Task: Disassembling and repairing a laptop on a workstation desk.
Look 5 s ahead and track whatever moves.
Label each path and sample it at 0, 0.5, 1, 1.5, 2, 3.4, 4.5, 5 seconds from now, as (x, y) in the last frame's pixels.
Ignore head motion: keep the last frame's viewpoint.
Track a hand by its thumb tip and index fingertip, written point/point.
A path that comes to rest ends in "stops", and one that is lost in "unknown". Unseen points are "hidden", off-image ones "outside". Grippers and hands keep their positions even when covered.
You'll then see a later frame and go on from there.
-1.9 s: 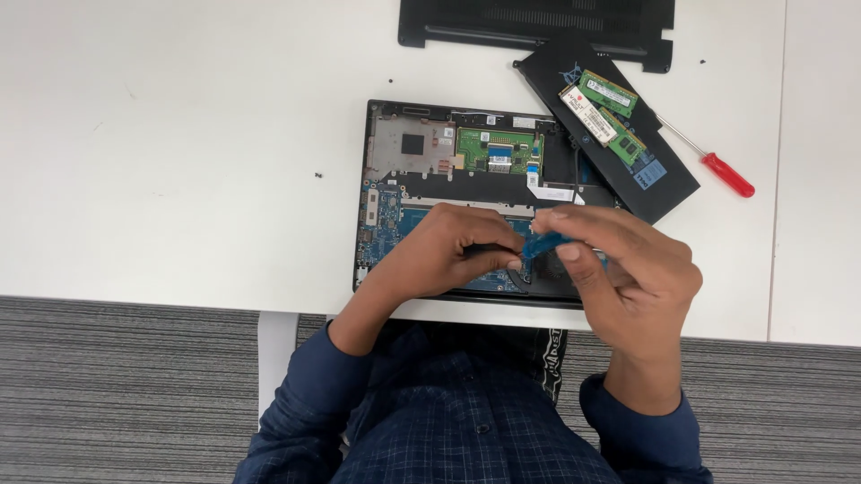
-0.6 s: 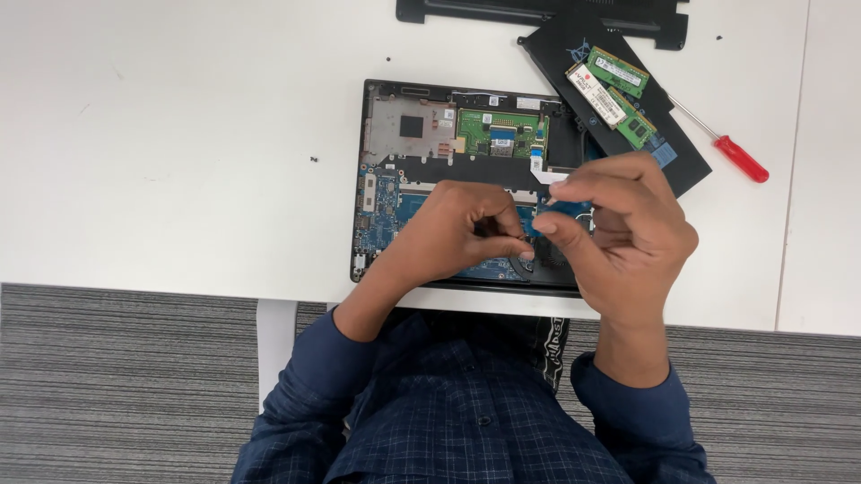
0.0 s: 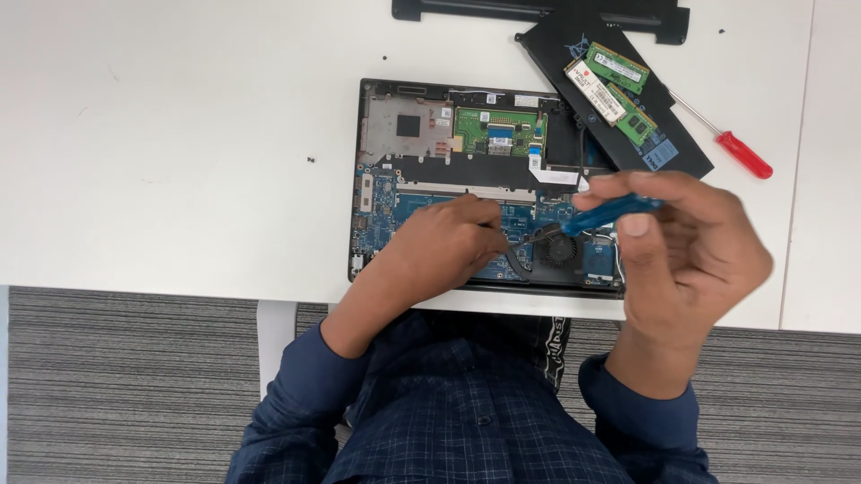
blue-handled screwdriver: (581, 223) (615, 219) (612, 218) (604, 219) (615, 217) (589, 255) (589, 275) (569, 266)
left hand: (498, 253)/(502, 251) (497, 245)/(488, 250) (448, 206)/(438, 199) (295, 151)/(290, 155) (292, 152)/(295, 156) (551, 265)/(568, 254) (552, 270)/(564, 264) (554, 272)/(565, 265)
right hand: (624, 209)/(632, 184) (683, 207)/(693, 189) (678, 205)/(687, 188) (664, 204)/(674, 190) (672, 211)/(687, 197) (610, 260)/(649, 224) (611, 283)/(629, 278) (631, 270)/(621, 274)

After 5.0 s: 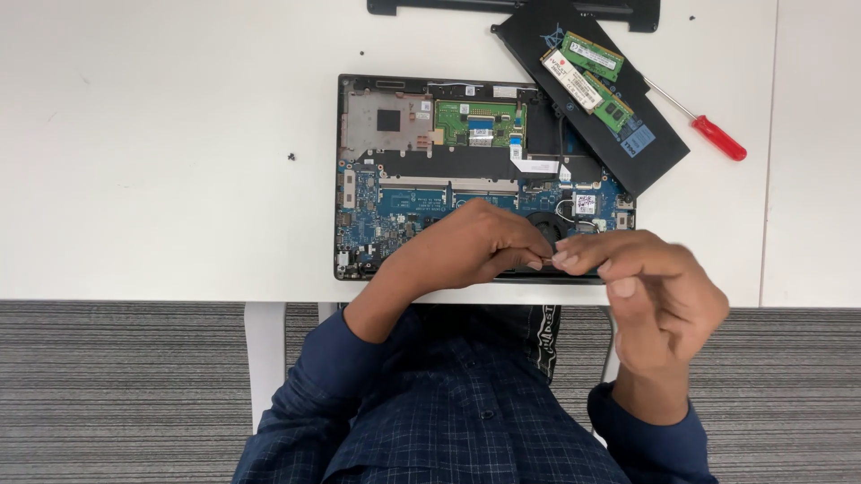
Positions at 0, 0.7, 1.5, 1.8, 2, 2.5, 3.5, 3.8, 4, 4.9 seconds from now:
blue-handled screwdriver: (554, 261) (538, 268) (567, 264) (565, 264) (561, 265) (561, 260) (564, 252) (567, 256) (569, 258) (577, 265)
left hand: (541, 266)/(552, 258) (534, 273)/(539, 265) (523, 254)/(536, 238) (508, 256)/(522, 237) (505, 255)/(519, 238) (510, 254)/(522, 240) (537, 265)/(546, 252) (544, 267)/(543, 254) (547, 271)/(541, 256) (546, 269)/(552, 256)
right hand: (613, 265)/(604, 268) (632, 278)/(611, 315) (597, 286)/(638, 301) (594, 281)/(631, 302) (608, 287)/(626, 302) (617, 287)/(625, 291) (625, 294)/(584, 247) (595, 295)/(582, 235) (598, 288)/(599, 244) (587, 289)/(586, 248)

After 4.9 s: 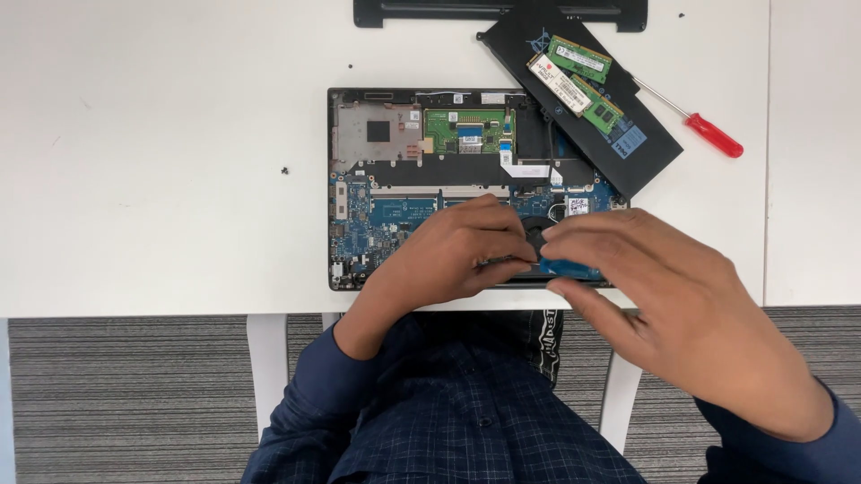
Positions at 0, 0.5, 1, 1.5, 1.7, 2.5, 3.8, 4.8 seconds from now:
blue-handled screwdriver: (553, 268) (541, 269) (550, 266) (555, 269) (559, 268) (552, 269) (676, 257) (668, 258)
left hand: (526, 272)/(531, 259) (525, 275)/(531, 261) (525, 276)/(530, 259) (500, 262)/(497, 259) (502, 259)/(494, 261) (502, 261)/(496, 263) (494, 267)/(489, 271) (492, 268)/(488, 271)
right hand: (562, 291)/(557, 251) (575, 290)/(552, 261) (566, 291)/(571, 254) (560, 294)/(547, 251) (560, 280)/(545, 236) (575, 286)/(588, 268) (760, 307)/(789, 309) (758, 304)/(779, 300)

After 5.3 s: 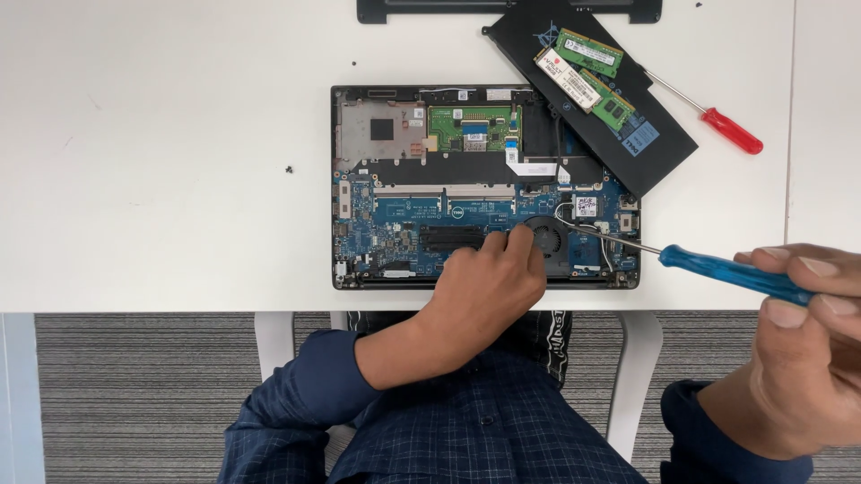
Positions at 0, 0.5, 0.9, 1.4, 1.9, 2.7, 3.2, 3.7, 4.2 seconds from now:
blue-handled screwdriver: (682, 258) (677, 259) (679, 260) (670, 256) (658, 256) (658, 256) (661, 254) (671, 237) (672, 236)
left hand: (503, 266)/(500, 274) (504, 259)/(501, 265) (502, 253)/(496, 259) (327, 172)/(315, 174) (278, 162)/(270, 165) (267, 158)/(268, 161) (267, 161)/(264, 165) (492, 209)/(503, 192) (614, 239)/(633, 223)
right hand: (779, 299)/(800, 301) (773, 301)/(798, 298) (776, 299)/(803, 295) (766, 297)/(794, 289) (751, 293)/(775, 285) (753, 293)/(774, 286) (748, 280)/(773, 276) (725, 251)/(757, 243) (712, 241)/(751, 228)

